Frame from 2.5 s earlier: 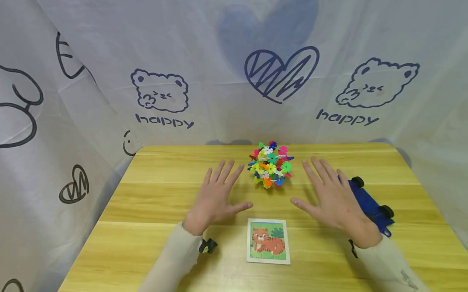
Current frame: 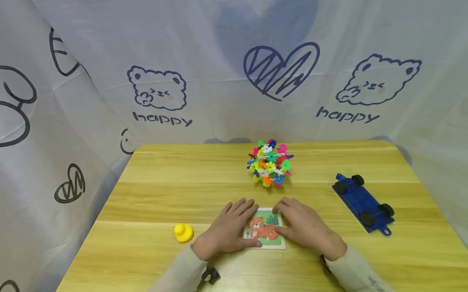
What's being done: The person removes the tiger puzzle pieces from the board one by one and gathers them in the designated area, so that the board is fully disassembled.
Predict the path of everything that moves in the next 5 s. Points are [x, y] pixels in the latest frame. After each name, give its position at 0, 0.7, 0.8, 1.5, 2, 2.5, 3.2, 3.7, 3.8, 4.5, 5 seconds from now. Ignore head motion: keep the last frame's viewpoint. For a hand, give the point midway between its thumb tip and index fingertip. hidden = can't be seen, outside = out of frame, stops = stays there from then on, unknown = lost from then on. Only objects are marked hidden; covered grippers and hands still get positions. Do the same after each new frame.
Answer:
left hand: [257, 219] [262, 228] [262, 230] [263, 235] [266, 238] stops
right hand: [270, 217] [269, 219] [269, 218] [269, 218] [269, 217] [268, 214] [268, 217] [268, 213] [268, 214] [268, 214] [269, 207]

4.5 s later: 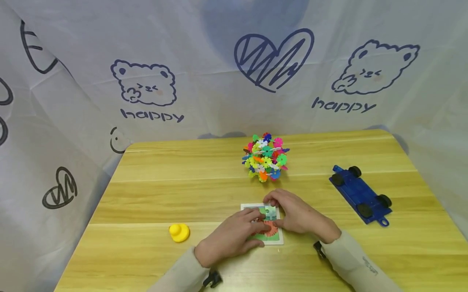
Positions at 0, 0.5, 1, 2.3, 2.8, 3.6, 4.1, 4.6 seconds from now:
green puzzle piece with teal leaves: [271, 212] [270, 211] [282, 204] [286, 206] stops
right hand: [265, 209] [266, 202] [278, 195] [282, 205] [274, 201] [271, 221] [271, 218] [274, 211]

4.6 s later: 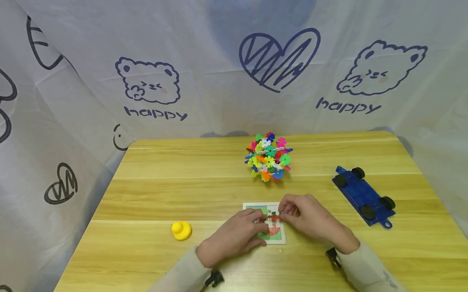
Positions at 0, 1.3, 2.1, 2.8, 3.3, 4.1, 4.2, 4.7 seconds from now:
orange and teal tiger-back puzzle piece: [274, 217] [300, 202] [303, 204] stops
right hand: [276, 211] [298, 196] [301, 198] [302, 202] [300, 201] [279, 221] [276, 224] [272, 228]

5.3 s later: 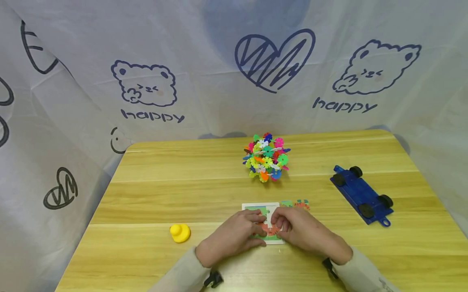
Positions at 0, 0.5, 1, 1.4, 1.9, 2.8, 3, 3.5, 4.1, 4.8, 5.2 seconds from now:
green and orange corner puzzle piece: [275, 233] [282, 228] [308, 203] [317, 204] stops
right hand: [272, 225] [278, 218] [302, 195] [310, 195] [311, 196] [307, 193] [300, 196] [275, 206] [263, 210] stops

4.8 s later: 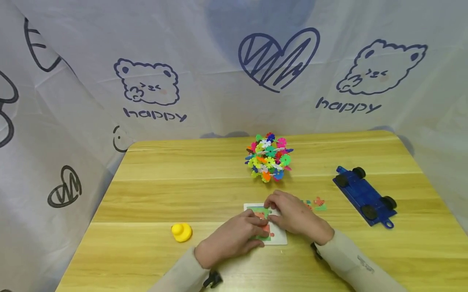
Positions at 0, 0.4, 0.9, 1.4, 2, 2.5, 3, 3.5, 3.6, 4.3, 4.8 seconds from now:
green edge puzzle piece with blue strip: [263, 213] [264, 212] [263, 211] [279, 201] [302, 202] [315, 206] [310, 220] [295, 222] stops
right hand: [264, 210] [264, 209] [264, 207] [280, 198] [301, 200] [314, 202] [308, 215] [295, 216] [294, 217] [293, 218] [275, 218]

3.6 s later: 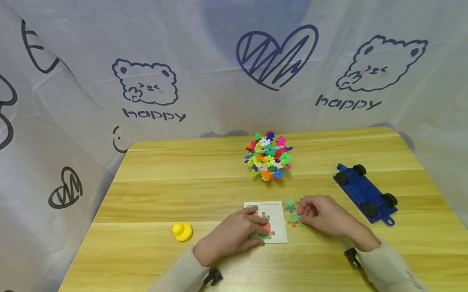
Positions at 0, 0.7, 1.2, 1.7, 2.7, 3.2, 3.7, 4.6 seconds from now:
orange tiger-body puzzle piece: [265, 221] [265, 221] [265, 221] [264, 221] [265, 221] [274, 213] [286, 213] [309, 217]
right hand: [294, 215] [293, 216] [275, 216] [261, 218] [263, 214] [272, 207] [285, 206] [306, 209]

